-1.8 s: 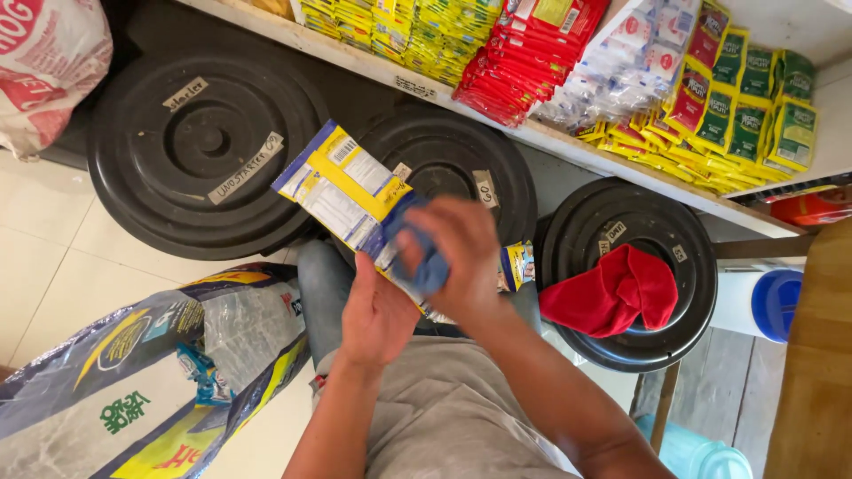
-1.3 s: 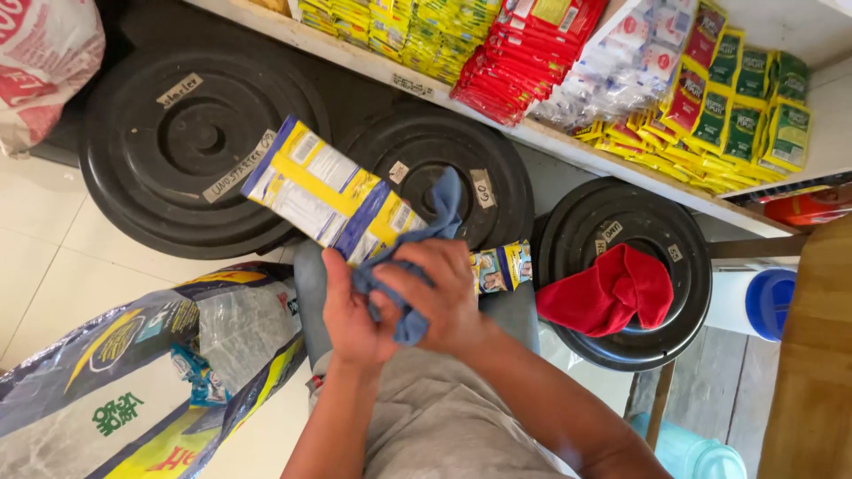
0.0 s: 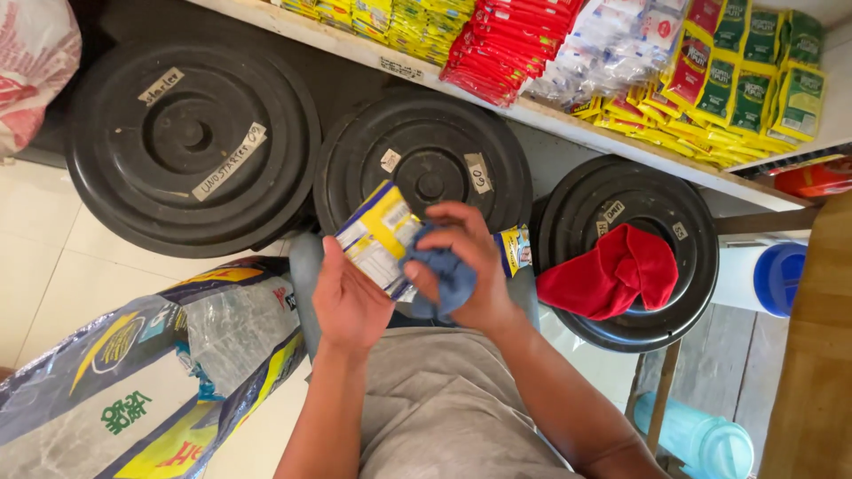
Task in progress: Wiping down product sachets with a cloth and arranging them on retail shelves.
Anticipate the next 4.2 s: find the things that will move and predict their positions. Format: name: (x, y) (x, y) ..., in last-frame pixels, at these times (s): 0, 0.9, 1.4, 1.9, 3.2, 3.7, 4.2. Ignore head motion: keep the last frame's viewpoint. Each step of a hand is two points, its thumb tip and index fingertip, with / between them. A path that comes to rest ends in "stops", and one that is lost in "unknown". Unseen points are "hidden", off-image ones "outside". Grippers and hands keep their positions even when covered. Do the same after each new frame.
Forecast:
strip of yellow and blue Birch Tree sachets: (379, 239) (371, 209) (362, 210) (370, 232) (377, 247) (370, 253) (383, 257)
blue cloth: (443, 275) (402, 274) (397, 275) (466, 281) (438, 276) (425, 266) (464, 268)
left hand: (317, 242)/(390, 214) (316, 278)/(401, 230) (297, 284)/(397, 220) (245, 249)/(345, 177) (322, 312)/(378, 220) (317, 311)/(381, 231) (280, 294)/(348, 207)
right hand: (409, 266)/(425, 244) (374, 270)/(381, 248) (364, 261)/(370, 243) (429, 273)/(441, 250) (413, 247)/(424, 232) (402, 245)/(410, 222) (445, 247)/(446, 225)

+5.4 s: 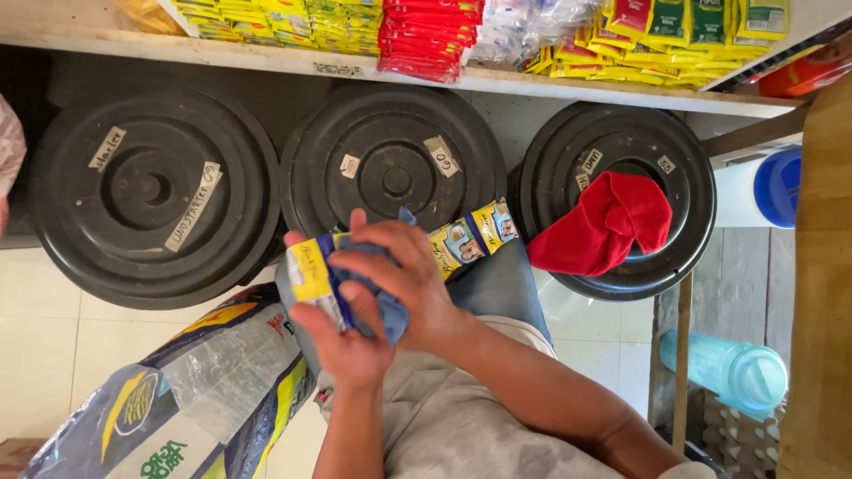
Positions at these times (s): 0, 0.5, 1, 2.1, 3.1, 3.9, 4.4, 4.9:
strip of yellow and blue Birch Tree sachets: (326, 277) (327, 277) (365, 264) (339, 260) (369, 258) (370, 264) (363, 268) (355, 268)
blue cloth: (377, 282) (376, 287) (460, 258) (388, 264) (458, 249) (441, 239) (418, 256) (409, 256)
left hand: (295, 310)/(301, 234) (300, 302)/(308, 231) (236, 283)/(301, 205) (301, 319)/(346, 231) (239, 301)/(302, 206) (305, 328)/(342, 209) (283, 340)/(324, 217) (262, 337)/(310, 227)
right hand: (351, 288)/(347, 253) (362, 280)/(359, 250) (428, 259)/(418, 222) (378, 265)/(387, 236) (440, 240)/(423, 212) (419, 228)/(427, 195) (395, 249)/(395, 221) (403, 238)/(399, 205)

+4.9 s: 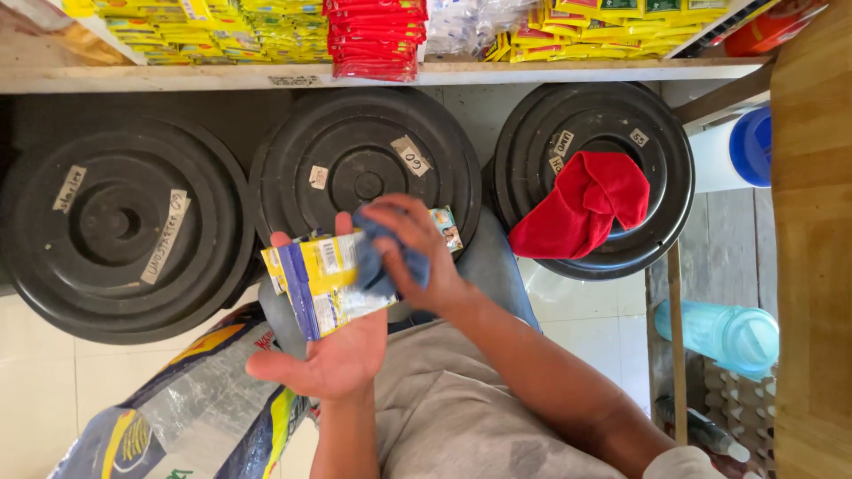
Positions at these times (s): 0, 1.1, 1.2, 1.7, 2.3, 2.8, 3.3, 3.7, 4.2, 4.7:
strip of yellow and blue Birch Tree sachets: (330, 279) (312, 266) (401, 240) (413, 244) (344, 270) (355, 275) (314, 263) (340, 270) (336, 275) (354, 286)
blue cloth: (386, 259) (360, 239) (319, 278) (318, 298) (422, 242) (400, 229) (373, 278) (400, 250) (398, 260) (435, 237)
left hand: (244, 361)/(280, 246) (287, 328)/(315, 224) (266, 328)/(310, 223) (280, 316)/(303, 233) (211, 323)/(283, 214) (259, 357)/(315, 226) (321, 292)/(330, 223) (323, 297)/(318, 230) (312, 304)/(301, 233) (267, 311)/(268, 232)
right hand: (377, 242)/(367, 211) (329, 305)/(335, 286) (308, 336)/(311, 298) (325, 317)/(317, 278) (419, 242)/(419, 215) (403, 243)/(380, 199) (349, 304)/(342, 255) (382, 246)/(381, 223) (386, 260)/(385, 237) (428, 232)/(431, 215)

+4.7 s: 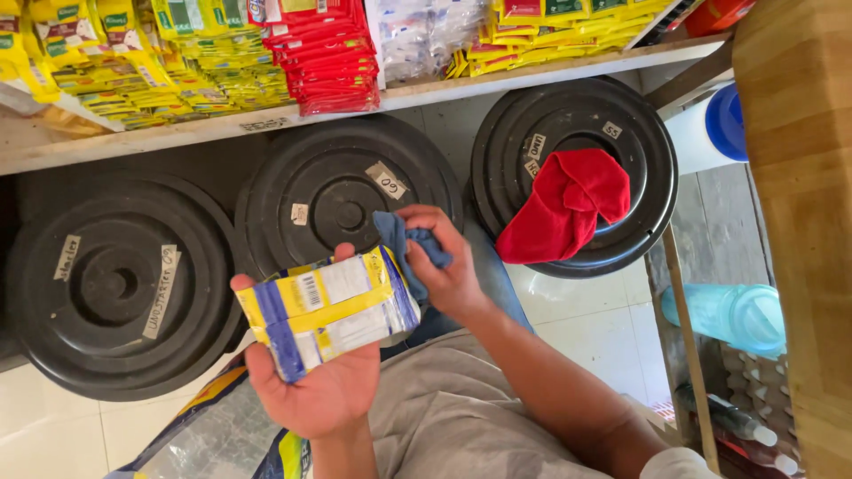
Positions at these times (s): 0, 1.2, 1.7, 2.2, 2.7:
strip of yellow and blue Birch Tree sachets: (333, 310) (326, 285) (322, 285) (343, 280) (373, 275)
blue cloth: (413, 253) (365, 263) (364, 271) (442, 265) (438, 249)
left hand: (248, 345)/(244, 268) (348, 303)/(345, 240) (341, 305)/(342, 257) (263, 320)/(271, 239) (336, 346)/(373, 247)
right hand: (405, 249)/(407, 232) (363, 270)/(361, 239) (350, 280)/(348, 254) (446, 237)/(413, 200) (417, 248)/(412, 215)

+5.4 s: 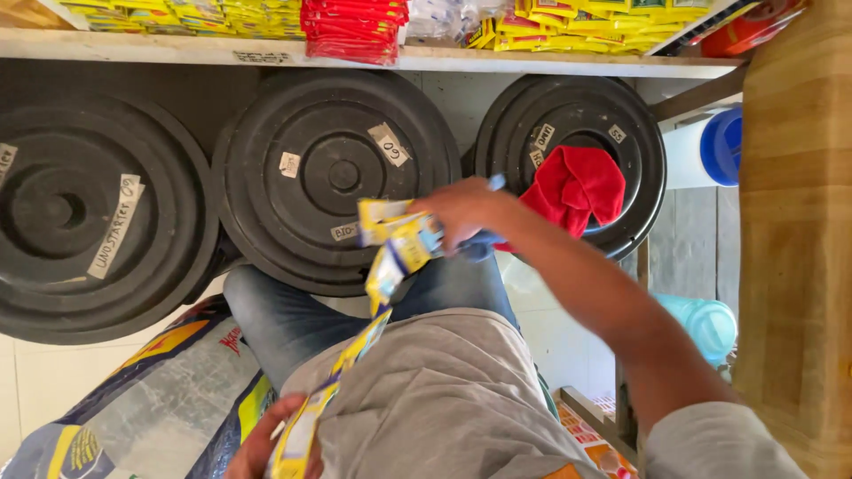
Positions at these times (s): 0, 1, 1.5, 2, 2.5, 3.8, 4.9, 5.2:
strip of yellow and blue Birch Tree sachets: (386, 273) (408, 241) (402, 245) (407, 243) (322, 311) (388, 249) (314, 293) (301, 285)
blue cloth: (479, 237) (332, 308) (324, 309) (320, 303) (391, 282) (315, 295) (377, 276) (372, 255)
left hand: outside/(303, 423) (292, 305)/(340, 259) (287, 303)/(331, 257) (287, 321)/(329, 267) (212, 312)/(292, 252) (258, 332)/(278, 254) (178, 337)/(241, 255) (161, 368)/(256, 241)
right hand: (454, 256)/(410, 219) (321, 337)/(313, 298) (323, 316)/(319, 295) (325, 301)/(323, 282) (370, 281)/(373, 260) (311, 290)/(314, 275) (359, 257)/(344, 241) (341, 247)/(348, 228)

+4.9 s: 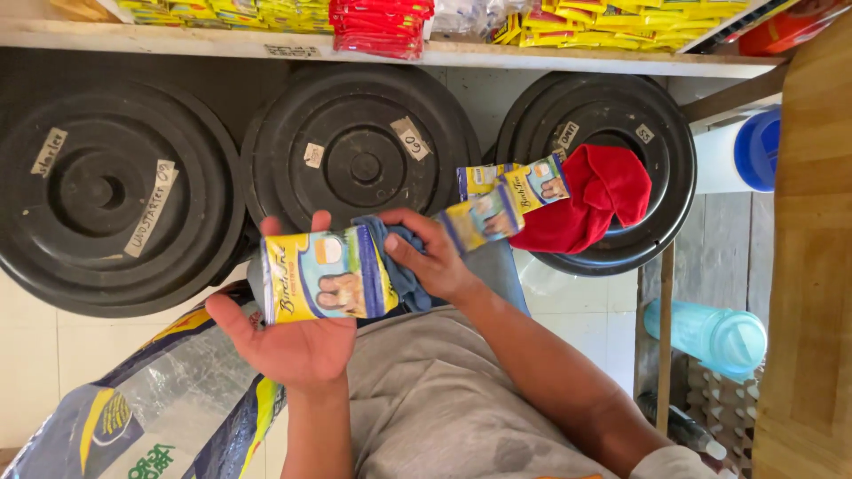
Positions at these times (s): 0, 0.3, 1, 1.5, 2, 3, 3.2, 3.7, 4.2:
strip of yellow and blue Birch Tree sachets: (339, 273) (329, 263) (463, 223) (447, 233) (441, 233) (344, 271) (331, 268) (302, 272) (307, 294)
blue cloth: (402, 263) (400, 242) (328, 267) (314, 254) (297, 255) (392, 229) (389, 235) (340, 257) (314, 260)
left hand: (206, 300)/(274, 227) (190, 328)/(289, 215) (280, 284)/(347, 236) (267, 304)/(367, 242) (246, 297)/(341, 222) (273, 334)/(329, 238) (262, 312)/(302, 219) (239, 327)/(287, 220) (241, 318)/(264, 230)
right hand: (386, 242)/(372, 225) (371, 229)/(379, 212) (325, 321)/(307, 260) (311, 281)/(300, 251) (293, 290)/(267, 255) (379, 239)/(371, 198) (376, 239)/(373, 209) (343, 268)/(351, 236) (327, 277)/(321, 240)

